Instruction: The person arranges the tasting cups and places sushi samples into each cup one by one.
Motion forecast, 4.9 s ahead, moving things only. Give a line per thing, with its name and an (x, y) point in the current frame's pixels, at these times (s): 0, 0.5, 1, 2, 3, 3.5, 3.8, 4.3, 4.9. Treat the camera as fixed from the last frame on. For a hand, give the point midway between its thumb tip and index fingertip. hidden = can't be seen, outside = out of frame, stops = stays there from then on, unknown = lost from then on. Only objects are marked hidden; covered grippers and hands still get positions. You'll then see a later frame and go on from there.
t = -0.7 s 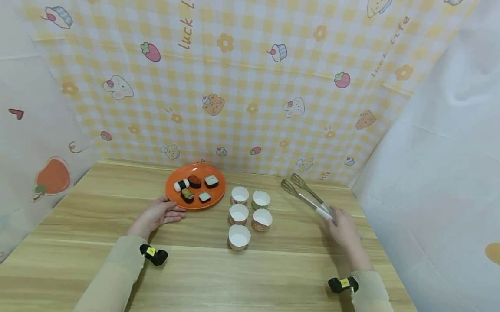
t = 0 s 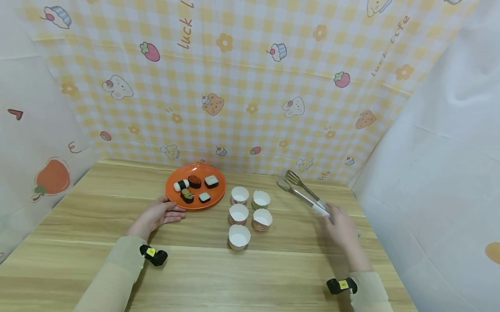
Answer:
metal tongs with white grips: (313, 202) (307, 201) (301, 201) (285, 203) (272, 205) (264, 203) (259, 204) (249, 206) (239, 206)
right hand: (324, 210) (318, 209) (312, 209) (297, 213) (283, 213) (276, 214) (269, 213) (259, 215) (249, 215)

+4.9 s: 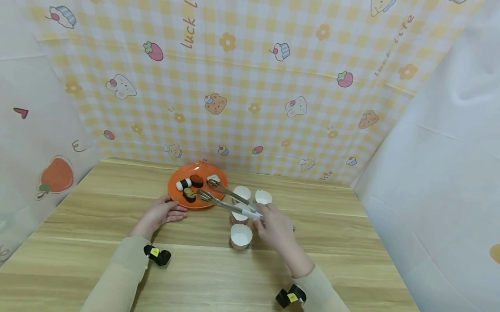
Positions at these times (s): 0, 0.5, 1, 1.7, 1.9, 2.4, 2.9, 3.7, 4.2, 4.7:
metal tongs with white grips: (241, 205) (236, 204) (232, 204) (227, 205) (225, 205) stops
right hand: (251, 214) (246, 214) (241, 212) (235, 212) (234, 211) stops

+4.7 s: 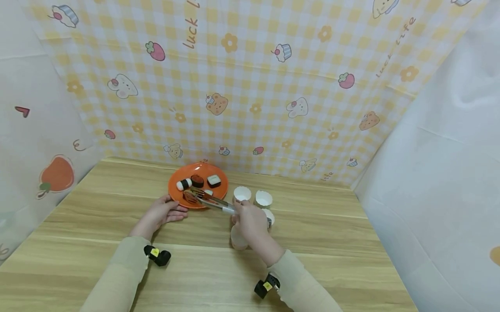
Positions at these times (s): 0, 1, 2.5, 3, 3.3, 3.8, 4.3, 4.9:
metal tongs with white grips: (223, 205) (226, 203) (247, 200) (256, 202) (262, 203) (267, 205) (271, 208) (274, 211)
green-topped seaweed sushi: (190, 194) (193, 190) (211, 182) (222, 181) (228, 183) (233, 185) (238, 186) (241, 190)
right hand: (230, 211) (235, 212) (256, 212) (265, 213) (270, 215) (276, 216) (281, 218) (283, 221)

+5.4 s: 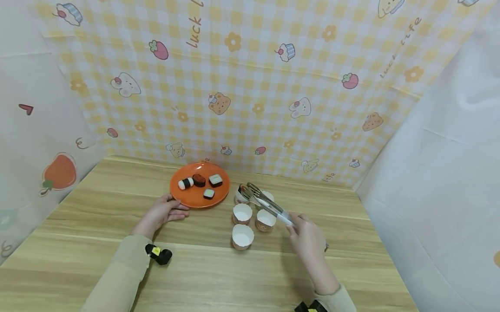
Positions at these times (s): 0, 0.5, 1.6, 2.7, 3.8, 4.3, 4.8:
metal tongs with white grips: (277, 212) (276, 212) (279, 210) (276, 210) (265, 210) (259, 209) (254, 209)
right hand: (285, 222) (284, 222) (288, 222) (285, 219) (272, 218) (269, 217) (262, 215)

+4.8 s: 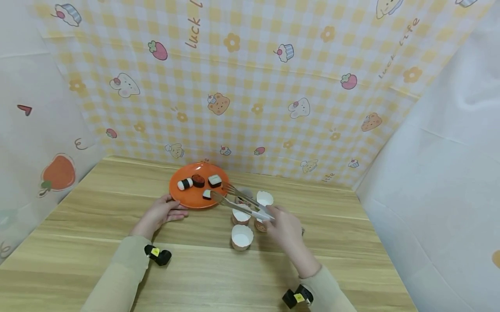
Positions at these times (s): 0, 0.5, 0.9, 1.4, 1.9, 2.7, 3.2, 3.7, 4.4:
metal tongs with white grips: (253, 209) (246, 206) stops
right hand: (262, 215) (255, 214) (254, 213) stops

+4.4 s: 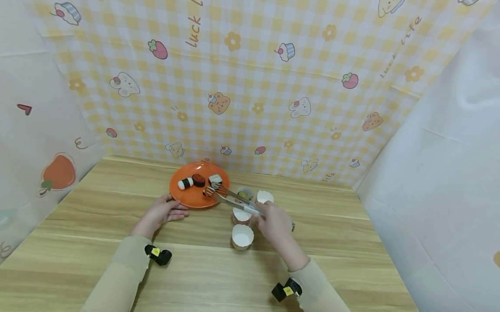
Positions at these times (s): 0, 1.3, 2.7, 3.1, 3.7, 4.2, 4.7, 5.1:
metal tongs with white grips: (245, 205) (257, 205) (283, 214) (289, 217) (297, 219) stops
small square white-topped sushi: (209, 192) (221, 188) (247, 190) (253, 191) (262, 193) (265, 195) (265, 200) (265, 200)
right hand: (252, 212) (266, 216) (291, 224) (298, 227) (306, 230) stops

